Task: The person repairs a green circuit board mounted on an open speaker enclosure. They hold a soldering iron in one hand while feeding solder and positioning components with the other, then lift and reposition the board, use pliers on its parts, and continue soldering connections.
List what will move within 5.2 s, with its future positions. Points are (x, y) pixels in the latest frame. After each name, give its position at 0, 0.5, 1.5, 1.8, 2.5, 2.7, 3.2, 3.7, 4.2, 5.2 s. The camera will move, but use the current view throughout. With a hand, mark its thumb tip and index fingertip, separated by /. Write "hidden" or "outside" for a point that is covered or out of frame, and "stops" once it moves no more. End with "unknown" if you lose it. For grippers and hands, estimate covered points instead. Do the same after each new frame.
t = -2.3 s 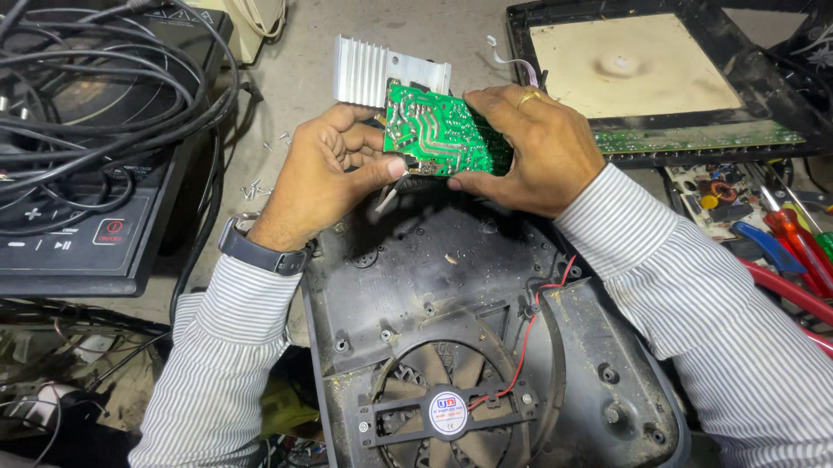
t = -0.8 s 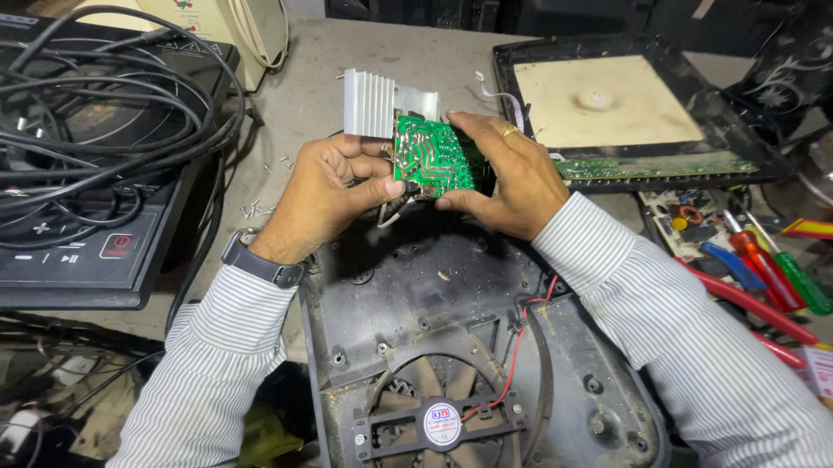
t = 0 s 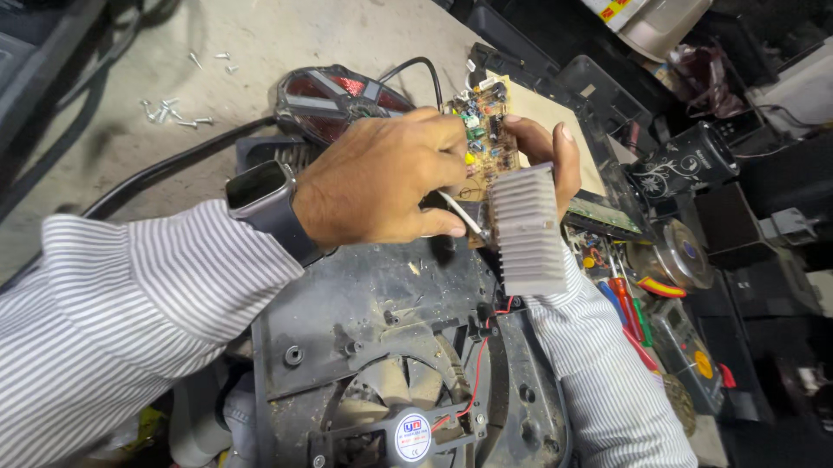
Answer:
green circuit board with heatsink: (505, 175) (515, 173) (512, 149) (491, 124) (435, 120) (432, 123) (424, 122) (422, 121) (426, 127) (416, 131)
large red-handled cutters: (598, 322) (598, 322) (598, 322) (598, 322) (598, 322) (598, 322) (598, 322) (598, 322) (598, 322) (585, 306)
left hand: (455, 234)/(457, 189) (447, 216)/(446, 210) (459, 191)/(480, 154) (440, 154)/(458, 136) (417, 97)/(415, 124) (416, 101)/(418, 103) (405, 97)/(390, 58) (398, 90)/(381, 72) (395, 92)/(382, 73) (384, 99)/(366, 83)
right hand: (466, 194)/(562, 141) (530, 179)/(574, 175) (504, 137)/(565, 76) (474, 164)/(545, 54) (437, 161)/(479, 44) (436, 161)/(473, 44) (426, 158)/(451, 62) (429, 150)/(443, 88) (557, 124)/(580, 73) (587, 335)/(601, 313)

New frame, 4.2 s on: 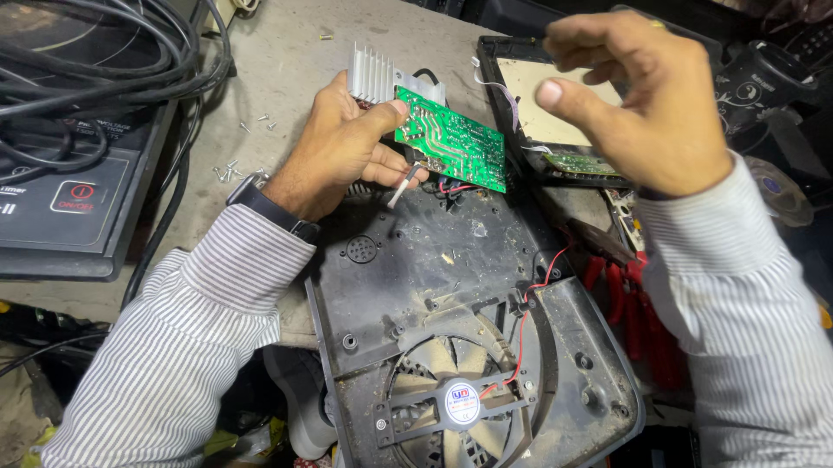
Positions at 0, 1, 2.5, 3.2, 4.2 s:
green circuit board with heatsink: (436, 130) (429, 135) (457, 132) stops
red-handled needle-nose pliers: (596, 273) (596, 273) (624, 277) (655, 286) (653, 241)
large red-handled cutters: (631, 270) (642, 266) (634, 251) stops
left hand: (400, 108)/(389, 94) (392, 117)/(376, 107) (424, 116)/(411, 80) (422, 117)/(410, 82) (430, 120)/(420, 75)
right hand: (548, 95)/(561, 40) (650, 294)/(664, 270) (643, 291)/(662, 263) (654, 308)/(699, 288) (644, 267)/(661, 280)

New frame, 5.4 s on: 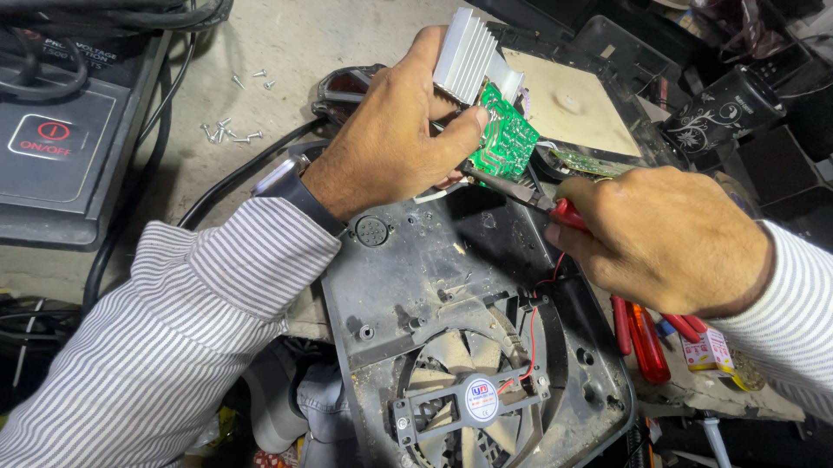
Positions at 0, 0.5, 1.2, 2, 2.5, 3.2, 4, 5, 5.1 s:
green circuit board with heatsink: (496, 124) (496, 124) (496, 123) (496, 124) (484, 124) (476, 120) (441, 122) (432, 119) (434, 119)
red-handled needle-nose pliers: (552, 207) (558, 211) (556, 203) (545, 200) (568, 193) (583, 241) hidden hidden hidden
left hand: (479, 115)/(468, 50) (480, 116)/(470, 47) (487, 111)/(471, 55) (477, 118)/(458, 60) (463, 105)/(442, 68) (435, 148)/(450, 86) (426, 150)/(428, 123) (419, 145)/(417, 101) (420, 146)/(416, 102)
right hand: (556, 238)/(598, 227) (557, 248)/(598, 234) (532, 236)/(580, 217) (521, 222)/(555, 211) (552, 211)/(577, 196) (578, 239)/(618, 215) (445, 195)/(466, 113) (433, 198)/(455, 115) (433, 199)/(456, 116)

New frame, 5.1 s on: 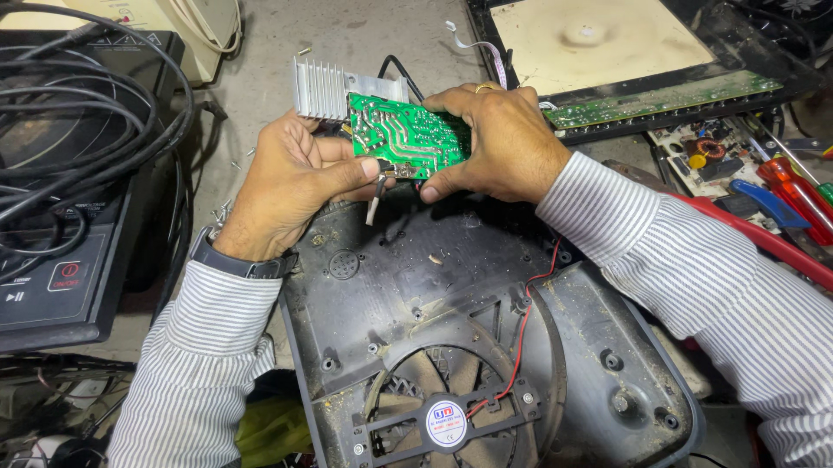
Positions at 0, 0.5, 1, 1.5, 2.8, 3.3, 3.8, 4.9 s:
small black box capacitor: hidden hidden hidden hidden (596, 233) (596, 233) (703, 227) (730, 271)
left hand: (372, 164)/(368, 120) (376, 162)/(366, 108) (380, 160)/(370, 102) (379, 158)/(367, 102) (367, 163)/(385, 147) (366, 166)/(381, 155) (373, 166)/(386, 153) (399, 147)/(389, 138)

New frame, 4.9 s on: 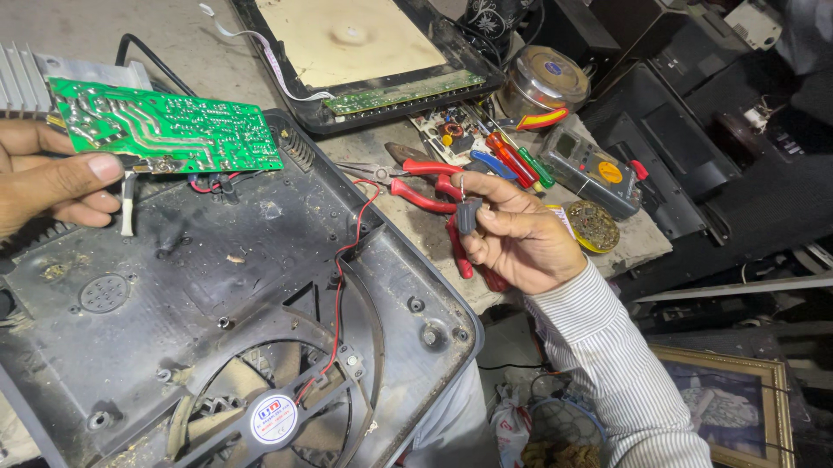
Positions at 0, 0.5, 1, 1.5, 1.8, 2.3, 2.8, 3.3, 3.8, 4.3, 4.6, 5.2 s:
green circuit board with heatsink: (141, 122) (143, 124) (119, 134) (133, 138) (133, 138) (133, 138) hidden hidden hidden hidden hidden hidden
small black box capacitor: (467, 216) (464, 215) (447, 214) (440, 244) (400, 235) (427, 221) (566, 218) (592, 217) stops
soldering iron with pale blue handle: hidden hidden (618, 309) (618, 309) (618, 309) (656, 337) (758, 379) (727, 336) (714, 328) (711, 328) stops
left hand: (149, 140)/(136, 132) (142, 147)/(125, 140) (89, 156)/(59, 179) (452, 255)/(442, 220) (402, 253)/(397, 221) (423, 239)/(416, 211) (558, 233)/(560, 205) (584, 229)/(583, 207) (592, 227)/(580, 211) stops
right hand: (489, 212)/(461, 180) (485, 211)/(465, 189) (462, 227)/(453, 194) (449, 276)/(453, 236) (609, 321)/(575, 320) (669, 329)/(651, 333) (759, 376)/(748, 375) (704, 330)/(709, 324) (699, 324)/(699, 319) (698, 323)/(697, 316) (685, 322)/(696, 318) (688, 320)/(696, 316)

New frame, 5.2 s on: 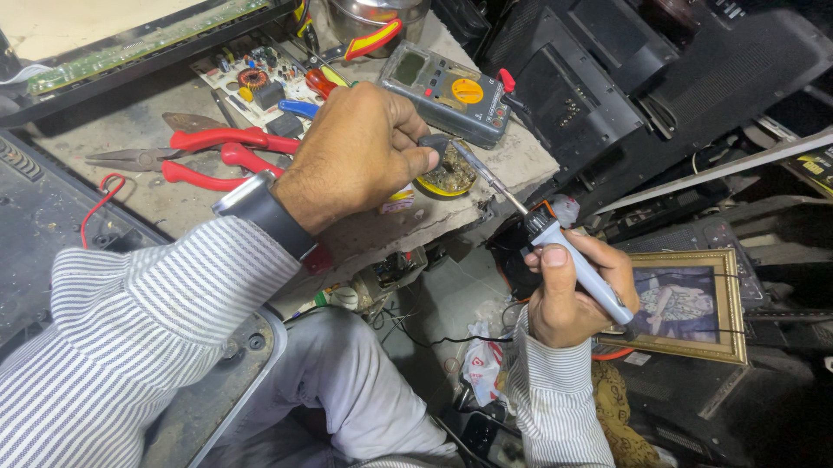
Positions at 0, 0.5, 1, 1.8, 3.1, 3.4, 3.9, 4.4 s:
small black box capacitor: (433, 146) (430, 147) (433, 155) (399, 163) (361, 210) (360, 213) (365, 207) (349, 216)
soldering iron with pale blue handle: (568, 252) (570, 256) (566, 264) (594, 278) (566, 276) (520, 267) (493, 276) (493, 276)
left hand: (429, 160)/(420, 141) (426, 163)/(415, 141) (429, 169)/(416, 150) (392, 172)/(384, 147) (345, 222)/(349, 211) (350, 231)/(343, 217) (352, 227)/(341, 194) (246, 263)/(222, 198)
right hand: (557, 246)/(570, 238) (563, 252)/(574, 242) (561, 257)/(571, 246) (586, 263)/(597, 249) (562, 257)/(560, 255) (501, 262)/(491, 253) (464, 279)/(465, 270) (474, 180)/(471, 163)

